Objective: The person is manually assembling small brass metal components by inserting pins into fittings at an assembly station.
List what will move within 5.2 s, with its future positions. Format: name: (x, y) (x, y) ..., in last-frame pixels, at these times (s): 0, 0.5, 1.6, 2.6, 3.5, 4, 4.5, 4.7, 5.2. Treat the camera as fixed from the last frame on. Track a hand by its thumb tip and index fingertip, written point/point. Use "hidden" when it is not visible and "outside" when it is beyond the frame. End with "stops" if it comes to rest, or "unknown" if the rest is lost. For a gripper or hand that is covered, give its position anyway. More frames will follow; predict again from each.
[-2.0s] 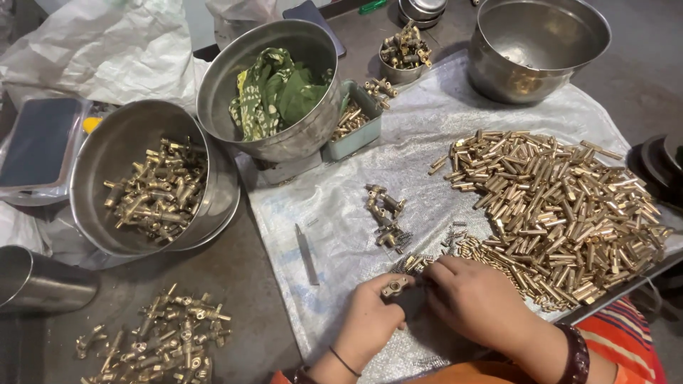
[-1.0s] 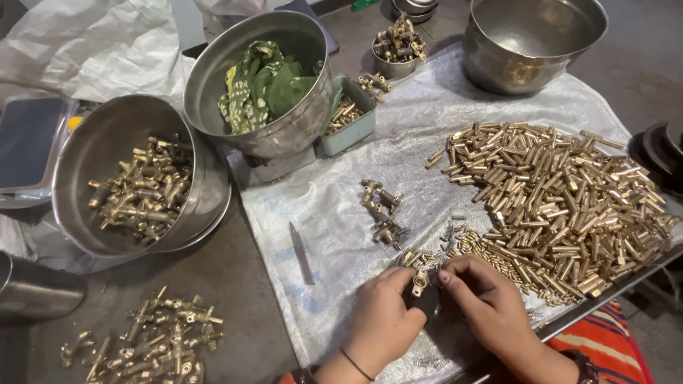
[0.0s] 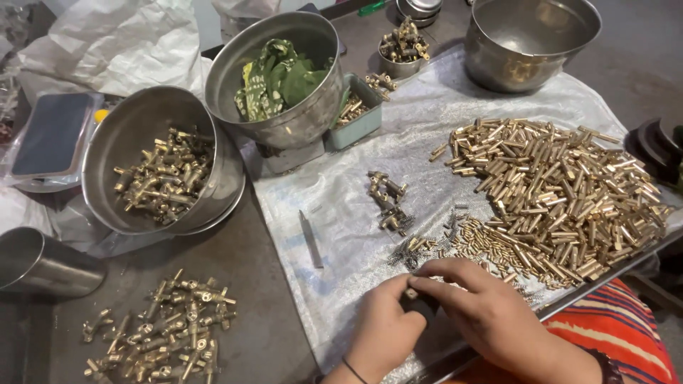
brass valve fitting: (412, 292) (418, 295) (432, 311) (417, 319) hidden hidden hidden hidden hidden
brass valve fitting: (394, 220) (394, 220) (394, 220) (394, 220) (394, 220) (395, 220) (399, 278) (409, 283) (415, 294)
left hand: (419, 310)/(424, 290) (426, 311)/(436, 290) (430, 334)/(444, 308) (418, 287)/(436, 319) (402, 277)/(417, 297) (399, 278)/(413, 276) (416, 287)/(420, 273) (420, 300)/(429, 277) (426, 311)/(436, 290)
right hand: (442, 307)/(421, 279) (494, 228)/(489, 215) (461, 286)/(448, 278) (453, 243)/(445, 230) (422, 308)/(423, 292) (402, 219)/(400, 209) (446, 270)/(431, 253) (442, 265)/(437, 252) (426, 292)/(425, 277)

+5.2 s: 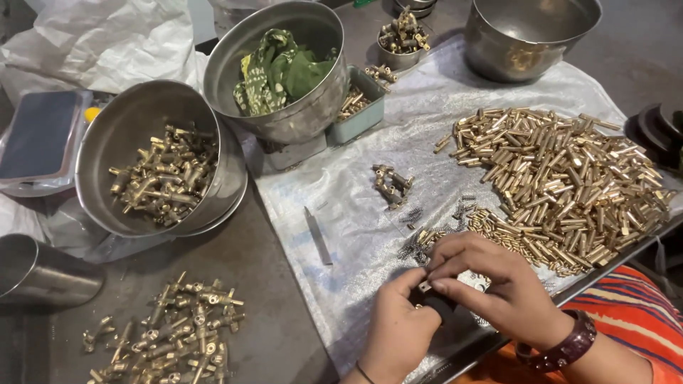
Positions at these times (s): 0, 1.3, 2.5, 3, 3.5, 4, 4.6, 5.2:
brass valve fitting: hidden hidden (409, 303) (409, 309) (409, 306) (423, 321) hidden hidden
brass valve fitting: (426, 287) (439, 292) hidden (410, 281) hidden hidden hidden hidden
brass valve fitting: (387, 191) (387, 191) (387, 191) (387, 191) (387, 191) (392, 193) (433, 317) (419, 275)
left hand: (439, 305)/(448, 283) (442, 311)/(454, 282) (407, 263)/(422, 272) (398, 256)/(417, 276) (404, 264)/(419, 275) (424, 275)/(442, 295) (459, 316)/(468, 299) (434, 291)/(432, 270)
right hand: (442, 285)/(439, 270) (455, 269)/(453, 274) (432, 271)/(429, 264) (430, 289)/(426, 271) (425, 291)/(427, 277) (393, 209)/(392, 194) (319, 221)/(309, 211) (446, 278)/(442, 263)

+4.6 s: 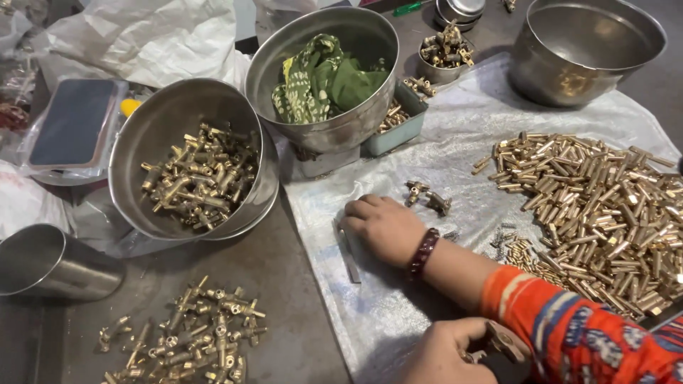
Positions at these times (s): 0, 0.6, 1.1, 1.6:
brass valve fitting: (477, 353) (463, 306) (453, 300) (463, 307)
left hand: (506, 355)/(516, 338) (478, 325)/(476, 301) (480, 316)/(471, 289) (484, 322)/(485, 316)
right hand: (354, 235)/(345, 223) (496, 314)/(492, 297) (540, 218)/(533, 198) (512, 247)/(499, 234)

